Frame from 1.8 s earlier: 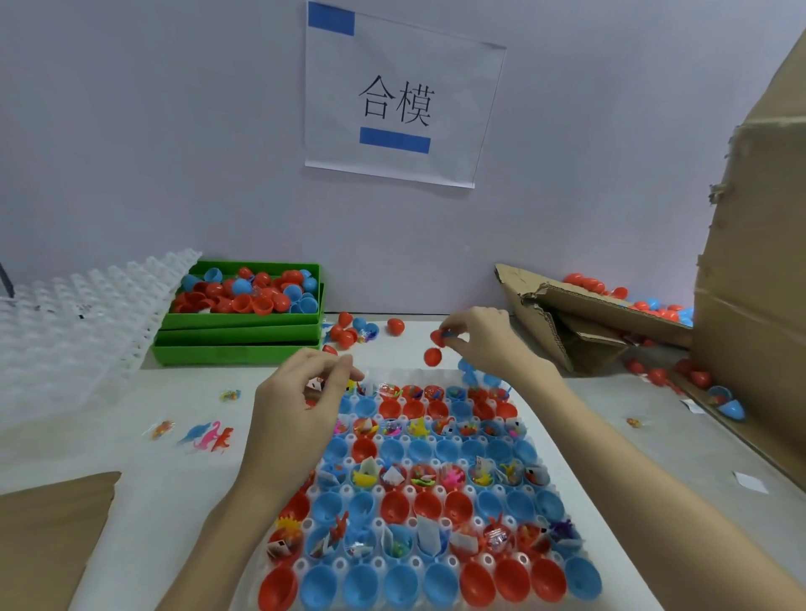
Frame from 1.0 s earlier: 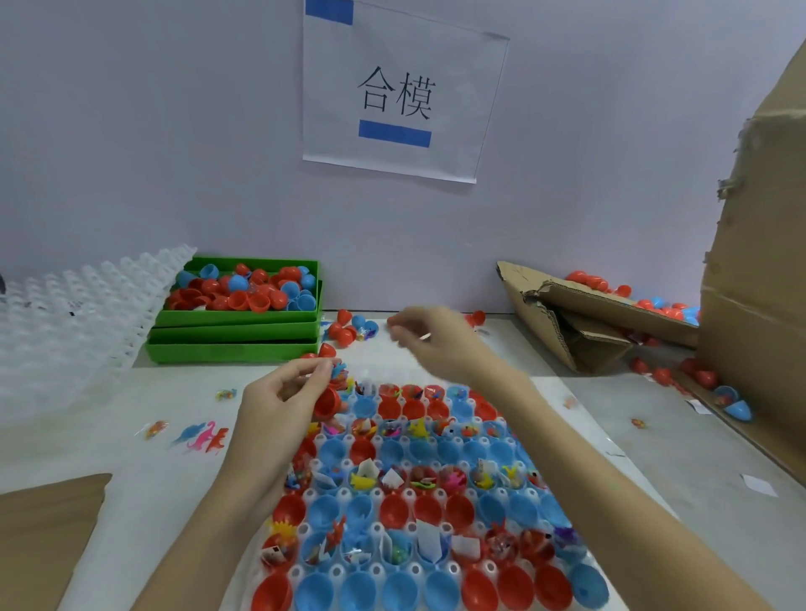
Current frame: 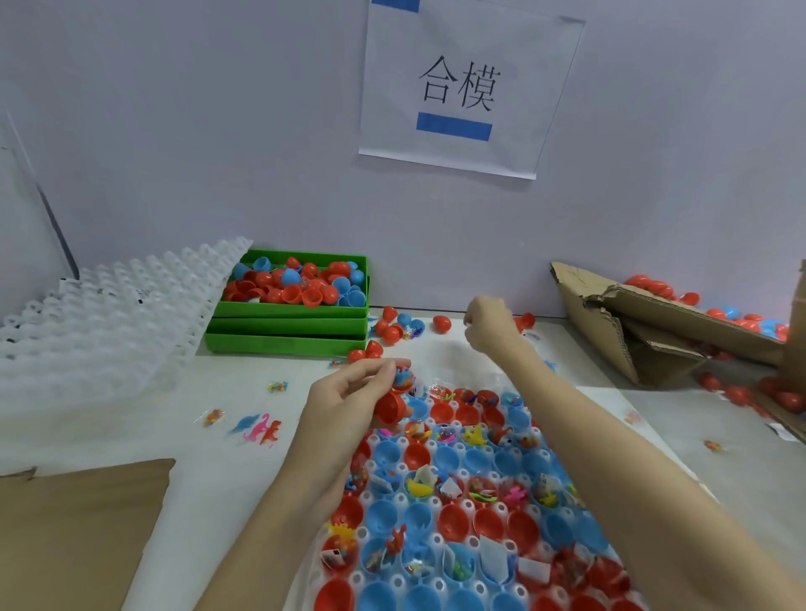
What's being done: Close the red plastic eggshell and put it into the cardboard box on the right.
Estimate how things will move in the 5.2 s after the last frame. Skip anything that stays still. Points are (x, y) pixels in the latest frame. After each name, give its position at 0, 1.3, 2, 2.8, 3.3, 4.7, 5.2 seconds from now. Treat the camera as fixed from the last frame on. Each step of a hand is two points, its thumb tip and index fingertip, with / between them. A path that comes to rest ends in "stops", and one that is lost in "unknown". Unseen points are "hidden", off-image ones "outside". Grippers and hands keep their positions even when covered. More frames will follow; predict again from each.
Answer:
red plastic eggshell: (394, 398) (446, 422) (437, 393) (443, 389) (455, 382) stops
left hand: (390, 364)/(405, 359) (441, 398)/(452, 375) (425, 376)/(430, 362) (445, 388)/(434, 342) (446, 387)/(448, 373) (457, 404)/(451, 351) (460, 405)/(448, 346)
right hand: (483, 329)/(473, 325) (463, 396)/(454, 382) (446, 406)/(454, 364) (467, 387)/(455, 377) (486, 371)/(458, 372) (483, 377)/(466, 371) (478, 377)/(464, 373)

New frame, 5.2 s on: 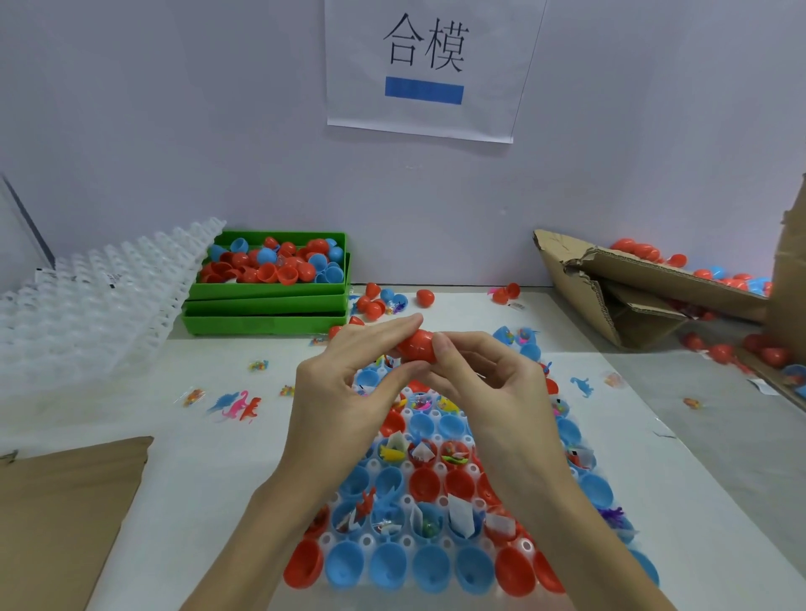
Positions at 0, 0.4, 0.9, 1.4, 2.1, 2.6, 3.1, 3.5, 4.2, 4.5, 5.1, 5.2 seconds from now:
red plastic eggshell: (418, 346) (413, 353) (407, 343) (406, 340) (407, 348) (403, 350) (405, 350) (418, 340) (420, 357) (420, 361) (559, 214) hidden
left hand: (422, 368)/(411, 311) (430, 379)/(412, 307) (421, 361)/(421, 318) (429, 350)/(423, 304) (424, 354)/(425, 323) (422, 353)/(419, 319) (416, 345)/(418, 325) (401, 340)/(432, 304) (410, 343)/(412, 339) (413, 353)/(410, 351) (332, 320)/(372, 350) (330, 318)/(372, 352)
right hand: (439, 340)/(426, 337) (429, 347)/(421, 351) (423, 348)/(397, 343) (423, 352)/(385, 342) (421, 359)/(382, 349) (413, 354)/(376, 350) (430, 344)/(377, 351) (413, 349)/(409, 328) (398, 377)/(420, 339) (399, 382)/(418, 349) (558, 217)/(533, 221) (557, 230)/(534, 237)

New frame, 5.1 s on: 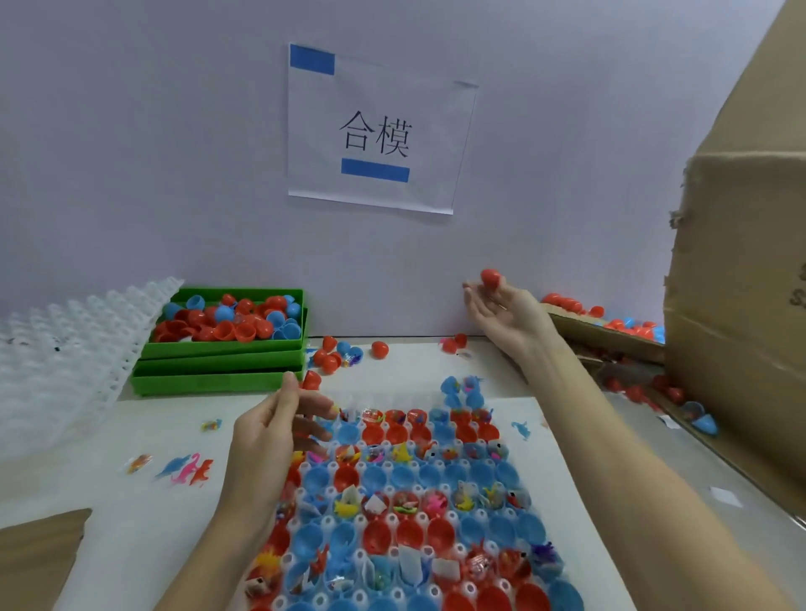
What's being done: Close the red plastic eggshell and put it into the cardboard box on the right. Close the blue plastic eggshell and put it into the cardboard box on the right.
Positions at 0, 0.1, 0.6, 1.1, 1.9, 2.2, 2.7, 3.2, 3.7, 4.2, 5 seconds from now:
blue plastic eggshell: (451, 392) (451, 392) (450, 388) (415, 397) (320, 423) (317, 418) (316, 419) (323, 418) (324, 417) (327, 433) (352, 425)
left hand: (290, 379)/(328, 406) (288, 377)/(328, 408) (292, 378)/(330, 411) (353, 406)/(358, 392) (322, 389)/(335, 389) (328, 406)/(340, 390) (319, 400)/(344, 393) (321, 398)/(346, 396) (320, 396)/(345, 398) (341, 424)/(347, 402) (372, 428)/(373, 396)
right hand: (490, 281)/(470, 283) (491, 291)/(473, 295) (455, 372)/(444, 370) (358, 410)/(347, 403) (475, 343)/(461, 341) (470, 361)/(458, 351) (468, 361)/(467, 360) (463, 363)/(474, 363) (467, 360)/(477, 367) (402, 367)/(411, 354) (375, 424)/(376, 419)

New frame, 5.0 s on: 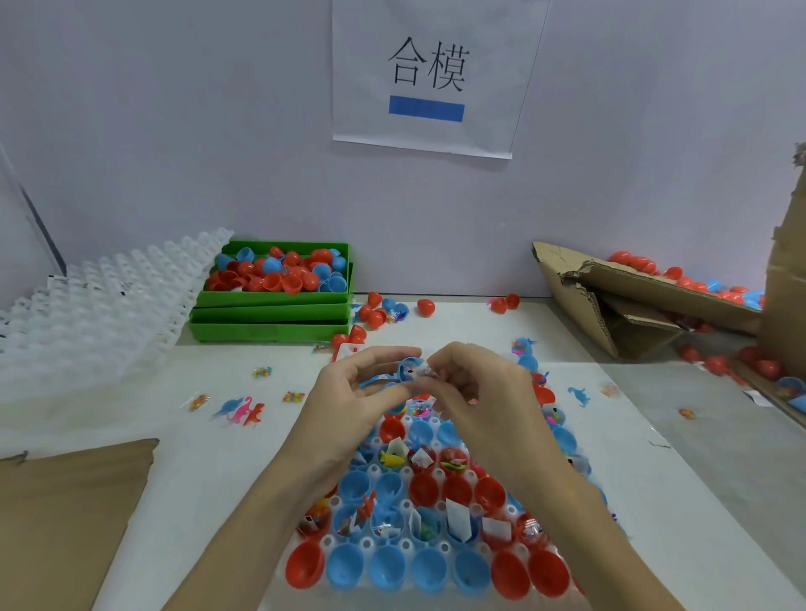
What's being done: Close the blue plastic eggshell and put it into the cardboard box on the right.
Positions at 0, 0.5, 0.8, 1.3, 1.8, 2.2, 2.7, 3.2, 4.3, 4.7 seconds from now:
blue plastic eggshell: (403, 374) (416, 376) (403, 397) (424, 381) (426, 371) (420, 372) (422, 361) (428, 350) (437, 355) (426, 351)
left hand: (420, 383)/(422, 350) (435, 376)/(435, 356) (407, 363)/(419, 354) (421, 384)/(438, 347) (417, 362)/(440, 346) (407, 355)/(426, 355) (399, 346)/(407, 338) (412, 353)/(414, 327) (433, 364)/(425, 341) (409, 341)/(419, 339)
right hand: (423, 379)/(424, 374) (434, 389)/(435, 380) (426, 381)/(415, 364) (443, 370)/(424, 358) (444, 351)/(442, 339) (442, 358)/(431, 347) (432, 365)/(428, 340) (443, 351)/(435, 328) (428, 380)/(433, 339) (408, 378)/(429, 310)

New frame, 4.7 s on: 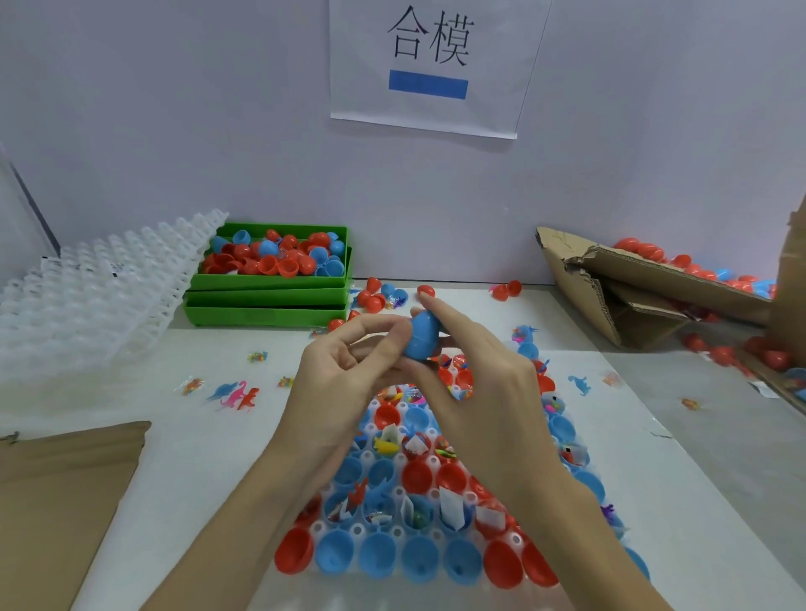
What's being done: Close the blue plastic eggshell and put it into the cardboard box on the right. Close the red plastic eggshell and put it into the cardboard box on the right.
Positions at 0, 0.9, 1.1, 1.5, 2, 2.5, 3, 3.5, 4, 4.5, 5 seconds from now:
blue plastic eggshell: (422, 336) (493, 319) (435, 350) (419, 357) (589, 200) (679, 264) stops
blue eggshell with pink toy: (527, 338) (527, 338) (527, 338) (527, 338) (527, 338) (527, 338) (517, 328) (378, 359) (360, 351) (277, 326) (228, 333)
left hand: (403, 325)/(414, 324) (386, 320)/(397, 334) (429, 353)/(427, 336) (414, 353)/(418, 343) (280, 312)/(308, 331) (334, 342)/(341, 351) (319, 331)/(334, 347) (397, 350)/(392, 343) (393, 351)/(399, 332) (285, 325)/(295, 316) (258, 331)/(271, 327)
right hand: (402, 363)/(425, 293) (499, 332)/(487, 302) (440, 375)/(435, 329) (417, 378)/(423, 349) (576, 187)/(553, 212) (493, 290)/(477, 293) (523, 320)/(515, 318) (401, 347)/(388, 347) (404, 350)/(401, 342) (415, 351)/(401, 357) (358, 279)/(360, 288)

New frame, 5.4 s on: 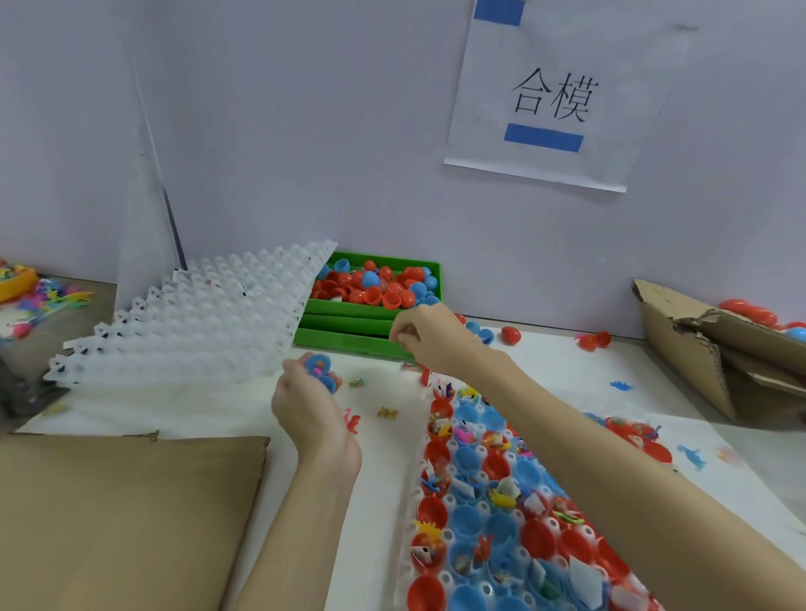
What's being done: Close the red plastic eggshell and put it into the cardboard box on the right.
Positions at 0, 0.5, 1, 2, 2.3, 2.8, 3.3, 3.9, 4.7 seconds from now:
blue eggshell with pink toy: (321, 373) (312, 375) (385, 389) (511, 407) (519, 407) (519, 420) (494, 357) (479, 331) (479, 331)
left hand: (292, 365)/(323, 358) (296, 377)/(311, 357) (385, 373)/(401, 368) (537, 411)/(543, 387) (537, 411)/(551, 389) (545, 420)/(532, 389) (431, 367)/(446, 363) (433, 383)/(438, 382) (440, 383)/(438, 410)
right hand: (410, 330)/(398, 336) (469, 323)/(452, 325) (588, 356)/(565, 358) (548, 417)/(556, 401) (559, 411)/(565, 399) (550, 437)/(548, 410) (513, 357)/(513, 354) (495, 336)/(488, 337) (604, 398)/(586, 407)

